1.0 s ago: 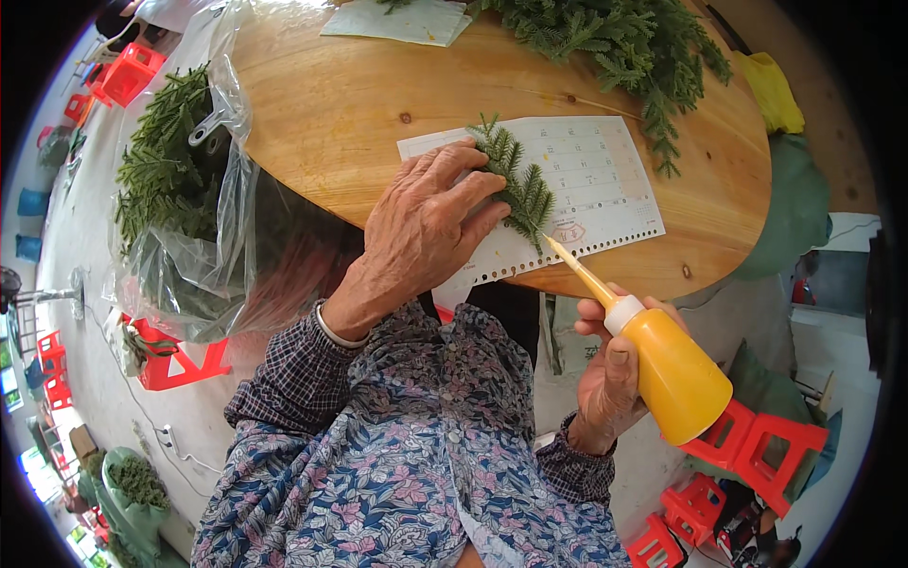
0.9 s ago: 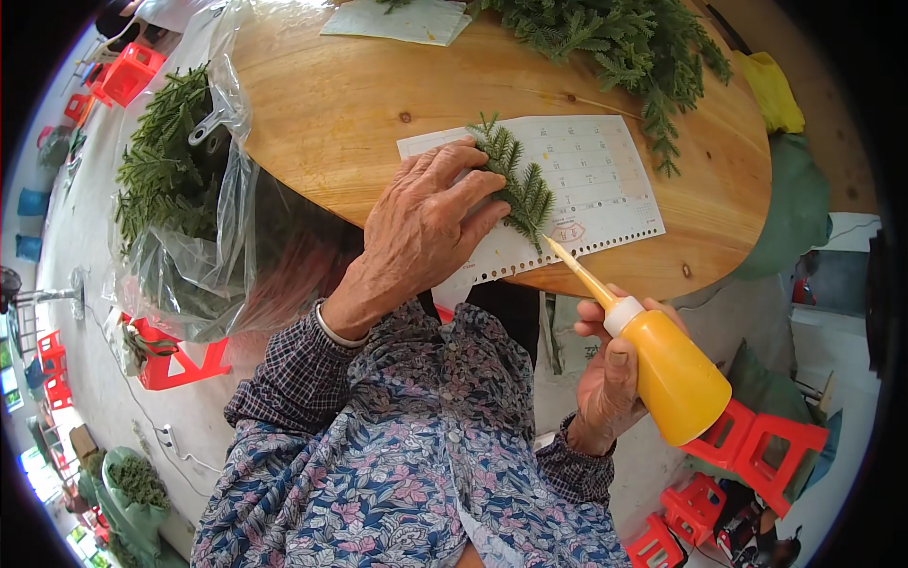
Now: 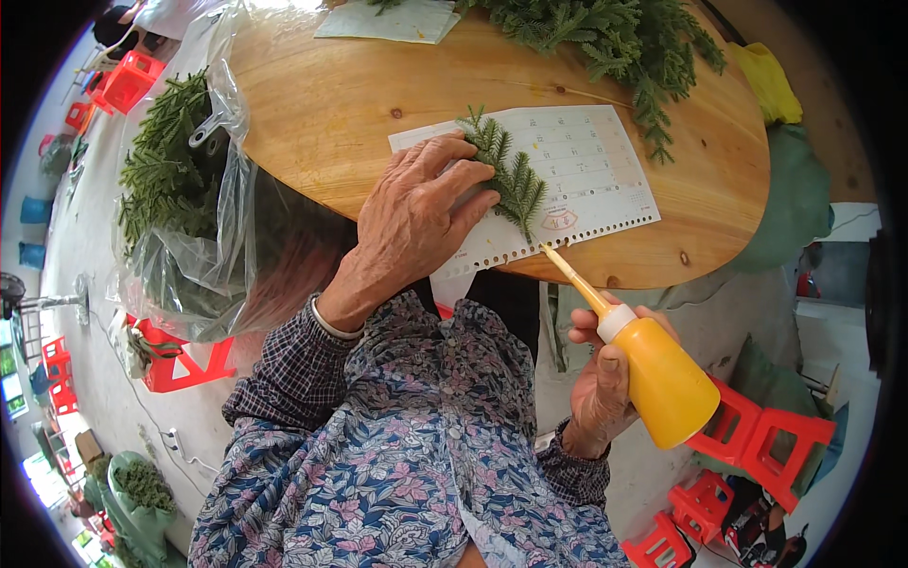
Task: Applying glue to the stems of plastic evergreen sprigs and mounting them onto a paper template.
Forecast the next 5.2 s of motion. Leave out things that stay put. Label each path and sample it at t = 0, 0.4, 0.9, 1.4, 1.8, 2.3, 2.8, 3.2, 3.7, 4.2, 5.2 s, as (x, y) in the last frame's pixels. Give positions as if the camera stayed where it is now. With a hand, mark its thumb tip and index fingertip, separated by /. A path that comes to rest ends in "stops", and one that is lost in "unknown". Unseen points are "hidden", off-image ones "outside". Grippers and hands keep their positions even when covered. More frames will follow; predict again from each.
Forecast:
yellow glue squeeze bottle: (658, 372) (667, 379) (656, 371) (656, 378) (686, 358) (683, 246) (666, 260) (649, 274) (651, 277) (663, 292) (681, 292)
green plastic evergreen sprig: (506, 173) (506, 172) (507, 173) (508, 174) (516, 167) (355, 41) hidden hidden hidden hidden hidden
green plastic evergreen sprig: hidden hidden hidden hidden hidden hidden hidden hidden outside (514, 160) (514, 191)
left hand: (488, 200)/(484, 177) (487, 199)/(483, 177) (487, 201)/(482, 177) (488, 200)/(484, 179) (488, 186)/(496, 173) (315, 63)/(326, 58) (318, 57)/(321, 42) outside outside (457, 192)/(460, 191) (452, 213)/(464, 190)
right hand: (602, 349)/(648, 305) (618, 359)/(661, 312) (604, 351)/(649, 301) (603, 355)/(649, 308) (665, 340)/(671, 298) (667, 217)/(655, 199) (644, 231)/(640, 210) (617, 239)/(638, 219) (611, 241)/(637, 219) (635, 256)/(649, 230) (673, 264)/(664, 227)

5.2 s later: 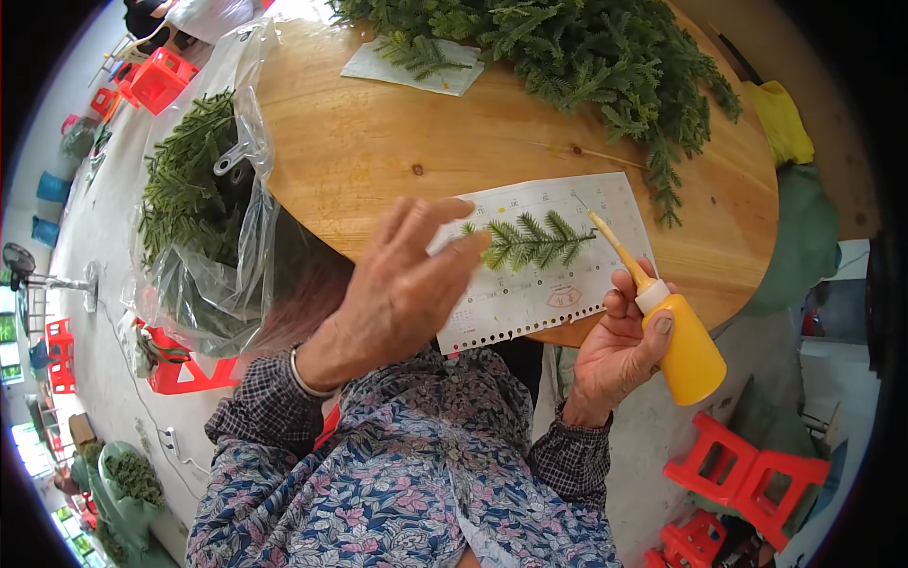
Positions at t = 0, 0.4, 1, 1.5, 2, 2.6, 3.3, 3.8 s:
yellow glue squeeze bottle: (681, 344) (690, 368) (665, 349) (670, 350) (674, 347) (687, 348) (701, 349) (711, 347)
left hand: (467, 261)/(481, 240) (494, 310)/(505, 268) (498, 310)/(504, 272) (501, 312)/(507, 272) (503, 314)/(508, 274) stops
right hand: (675, 318)/(670, 279) (678, 369)/(681, 304) (636, 338)/(641, 284) (639, 338)/(648, 284) (632, 331)/(648, 281) (642, 330)/(661, 275) (644, 325)/(670, 272) (657, 321)/(682, 270)

